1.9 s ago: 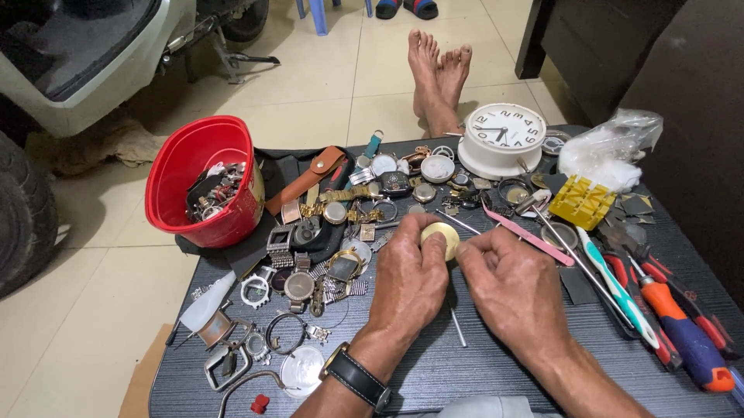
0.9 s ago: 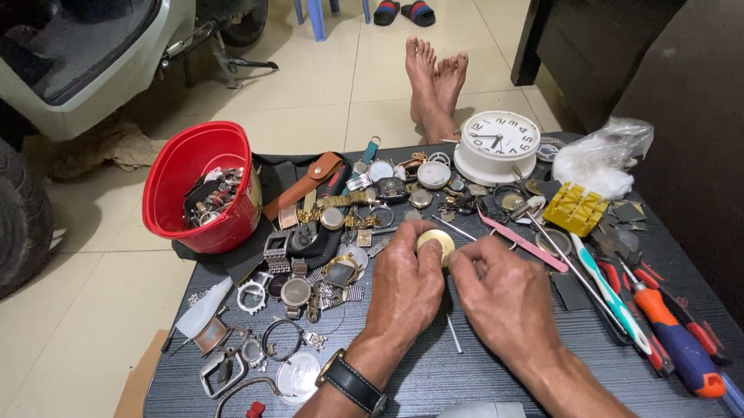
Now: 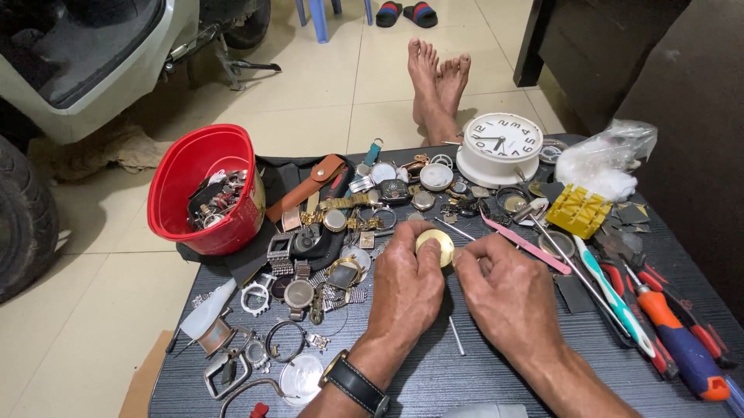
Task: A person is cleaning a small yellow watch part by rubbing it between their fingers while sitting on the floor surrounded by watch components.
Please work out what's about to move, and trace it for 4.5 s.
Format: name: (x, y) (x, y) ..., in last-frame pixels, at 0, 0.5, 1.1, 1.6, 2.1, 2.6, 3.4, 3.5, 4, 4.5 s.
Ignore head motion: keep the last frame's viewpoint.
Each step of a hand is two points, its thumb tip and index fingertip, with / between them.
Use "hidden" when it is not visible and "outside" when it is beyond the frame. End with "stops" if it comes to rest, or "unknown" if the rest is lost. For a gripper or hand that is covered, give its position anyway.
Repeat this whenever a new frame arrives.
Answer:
right hand: (462, 259)/(464, 262) (462, 264)/(462, 269) (459, 269)/(461, 278) (460, 268)/(460, 275) (459, 268)/(460, 271) (455, 265)/(457, 274) (459, 260)/(459, 268) (458, 269)/(457, 275) (459, 263)/(459, 270) (461, 262)/(460, 269)

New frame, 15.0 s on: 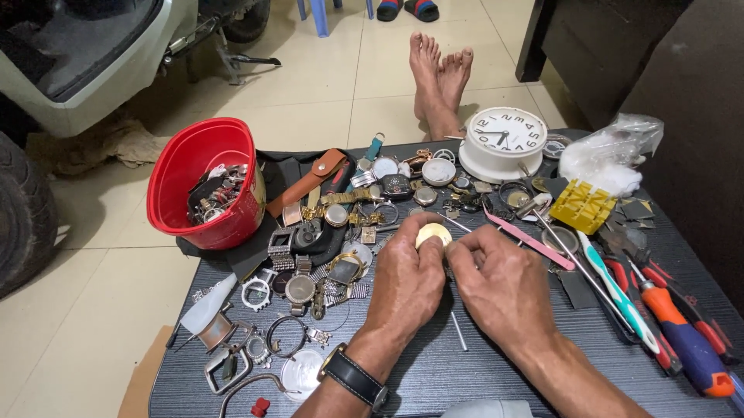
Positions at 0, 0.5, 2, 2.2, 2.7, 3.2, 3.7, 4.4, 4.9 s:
left hand: (433, 242)/(441, 221) (435, 243)/(443, 224) (437, 243)/(441, 227) (437, 241)/(439, 225) (430, 238)/(431, 219) (426, 237)/(426, 221) (429, 234)/(426, 223) (428, 236)/(431, 218) (429, 234)/(432, 217)

